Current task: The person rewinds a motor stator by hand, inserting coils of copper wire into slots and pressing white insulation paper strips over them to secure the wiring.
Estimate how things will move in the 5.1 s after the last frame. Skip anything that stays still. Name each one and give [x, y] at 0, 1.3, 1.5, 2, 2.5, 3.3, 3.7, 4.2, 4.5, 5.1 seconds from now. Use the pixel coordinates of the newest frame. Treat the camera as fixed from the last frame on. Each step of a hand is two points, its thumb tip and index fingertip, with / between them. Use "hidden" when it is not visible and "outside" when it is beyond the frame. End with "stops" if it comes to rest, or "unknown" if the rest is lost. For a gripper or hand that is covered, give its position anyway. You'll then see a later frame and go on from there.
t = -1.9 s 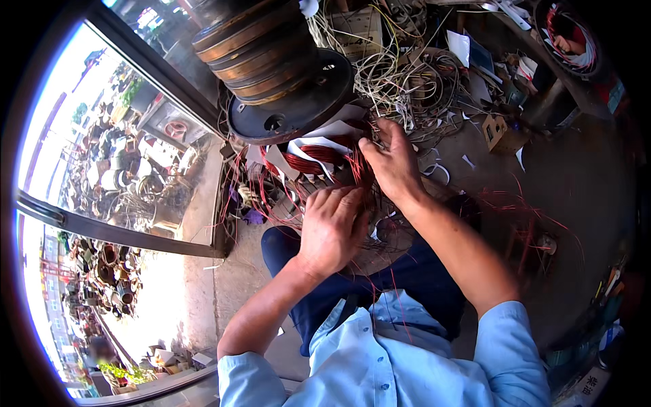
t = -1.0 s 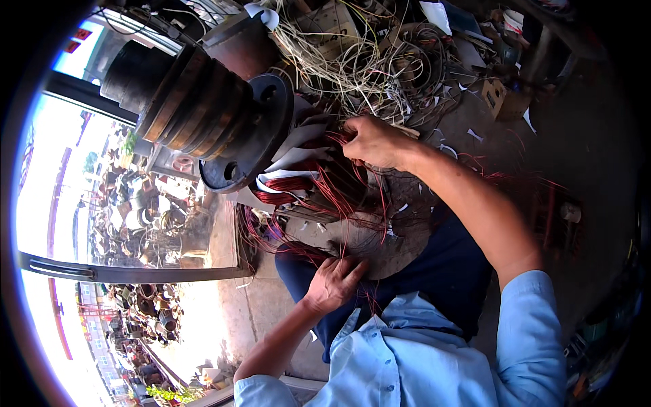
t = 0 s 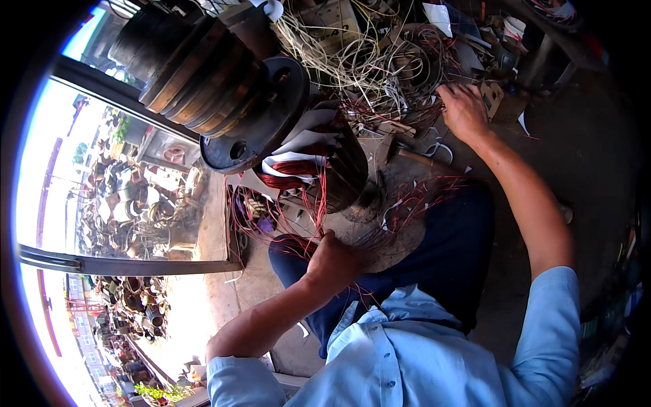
left hand: [364, 262]/[356, 252] [296, 153]/[288, 134] [298, 155]/[294, 139] [296, 152]/[293, 138] [297, 160]/[293, 132] [302, 160]/[292, 132] [303, 156]/[296, 141] [300, 146]/[292, 145] [302, 145]/[296, 132] [299, 148]/[291, 140]
right hand: [448, 108]/[441, 90] [333, 150]/[320, 129] [327, 150]/[313, 130] [320, 150]/[317, 143] [316, 156]/[313, 150] [317, 152]/[311, 146] [319, 144]/[314, 140] [339, 148]/[335, 141] [341, 150]/[326, 142] [350, 150]/[347, 140]

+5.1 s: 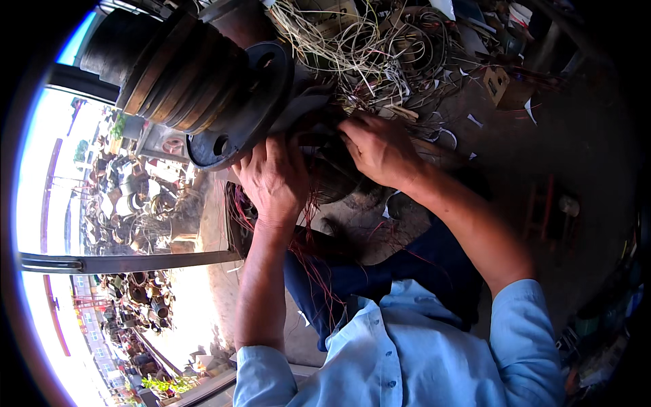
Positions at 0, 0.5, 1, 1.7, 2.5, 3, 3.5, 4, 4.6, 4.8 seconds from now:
left hand: [290, 137]/[281, 128] [285, 149]/[276, 136] [289, 148]/[276, 133] [302, 143]/[286, 120] [287, 125]/[276, 105] [290, 129]/[279, 112] [290, 128]/[281, 118] [288, 127]/[283, 121] [289, 123]/[281, 108] [289, 136]/[279, 122]
right hand: [346, 138]/[342, 127] [346, 159]/[336, 141] [341, 124]/[337, 100] [351, 179]/[343, 153] [339, 103]/[327, 96] [336, 109]/[330, 95] [337, 110]/[332, 100] [314, 112]/[313, 112] [310, 112]/[314, 114] [308, 118]/[319, 122]

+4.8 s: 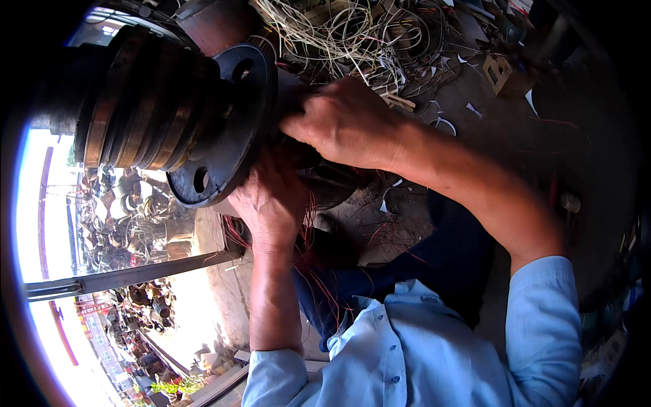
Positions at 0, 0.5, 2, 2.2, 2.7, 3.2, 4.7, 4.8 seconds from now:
motor core with copper windings, black flange and slip rings: [226, 127] [226, 127] [226, 127] [226, 127] [226, 127] [226, 127] [251, 121] [251, 118]
left hand: [280, 149]/[268, 132] [283, 136]/[274, 127] [289, 141]/[268, 112] [291, 137]/[270, 108] [297, 137]/[282, 123] [282, 151]/[270, 140] [172, 150]/[168, 140] [172, 148]/[168, 139]
right hand: [300, 129]/[313, 133] [314, 118]/[309, 117] [306, 128]/[305, 127] [307, 124]/[301, 122] [343, 101]/[336, 95] [339, 166]/[344, 148] [227, 49]/[226, 56] [226, 50]/[225, 57]

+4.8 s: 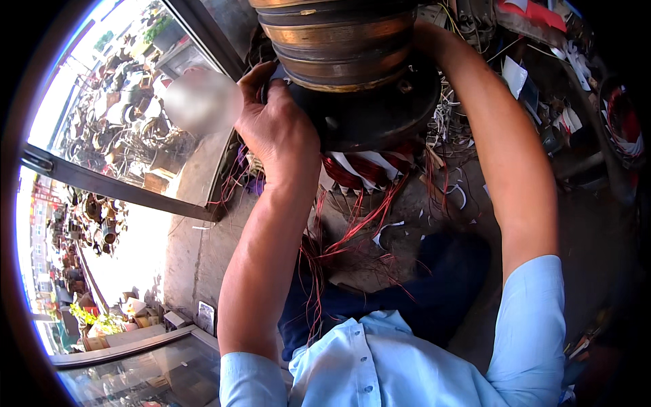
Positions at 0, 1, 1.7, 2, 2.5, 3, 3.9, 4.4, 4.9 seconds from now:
motor core with copper windings, black flange and slip rings: [354, 104] [368, 110] [380, 110] [379, 107] [376, 104] [377, 98] stops
left hand: [274, 78]/[272, 67] [261, 92]/[261, 82] [368, 152]/[359, 105] [368, 157]/[361, 118] [370, 158]/[375, 122] [403, 147]/[399, 127] [377, 149]/[382, 133] [387, 142]/[389, 124] [384, 143]/[394, 121]
right hand: [364, 31]/[354, 35] [417, 54]/[407, 59] [435, 60]/[424, 65] [445, 58]/[433, 62] [436, 55]/[429, 60] [426, 53]/[423, 55] [415, 167]/[418, 158] [425, 165]/[426, 163] [426, 167]/[427, 167]

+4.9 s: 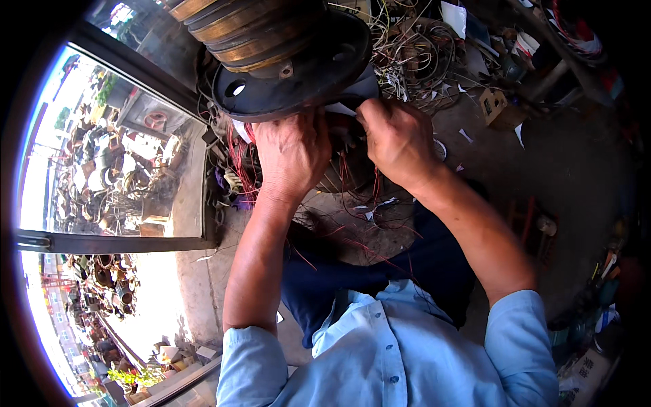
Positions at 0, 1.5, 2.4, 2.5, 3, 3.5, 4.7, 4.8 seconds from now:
left hand: [318, 113]/[319, 89] [310, 115]/[306, 99] [320, 110]/[308, 92] [319, 110]/[309, 91] [334, 126]/[322, 93] [342, 133]/[325, 101] [326, 109]/[314, 84] [325, 108]/[316, 84]
right hand: [370, 121]/[368, 120] [362, 124]/[359, 118] [363, 125]/[370, 118] [366, 121]/[373, 112] [367, 99]/[368, 77] [368, 104]/[371, 83] [363, 98]/[365, 76] [364, 98]/[367, 81]

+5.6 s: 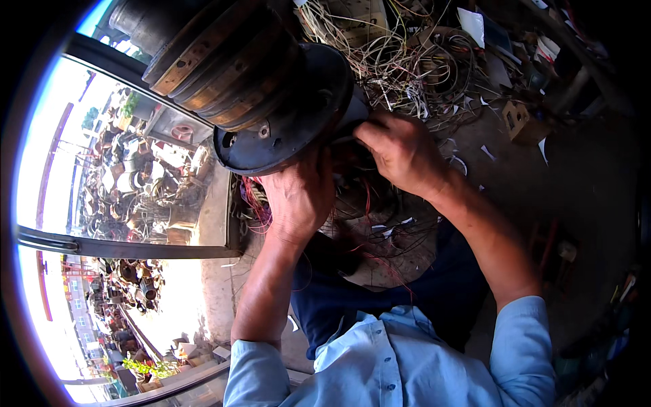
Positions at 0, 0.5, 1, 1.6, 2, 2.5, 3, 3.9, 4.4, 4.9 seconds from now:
left hand: [322, 154]/[320, 128] [320, 158]/[319, 136] [338, 160]/[331, 129] [339, 145]/[324, 142] [339, 151]/[325, 140] [346, 172]/[323, 133] [335, 166]/[314, 138] [341, 143]/[308, 140] [335, 155]/[323, 143] [206, 136]/[205, 126]
right hand: [372, 139]/[358, 133] [363, 145]/[352, 138] [367, 151]/[364, 146] [376, 140]/[368, 131] [377, 143]/[367, 134] [361, 149]/[356, 144] [369, 143]/[361, 133] [357, 190]/[361, 172] [370, 270]/[372, 237] [358, 44]/[356, 40]

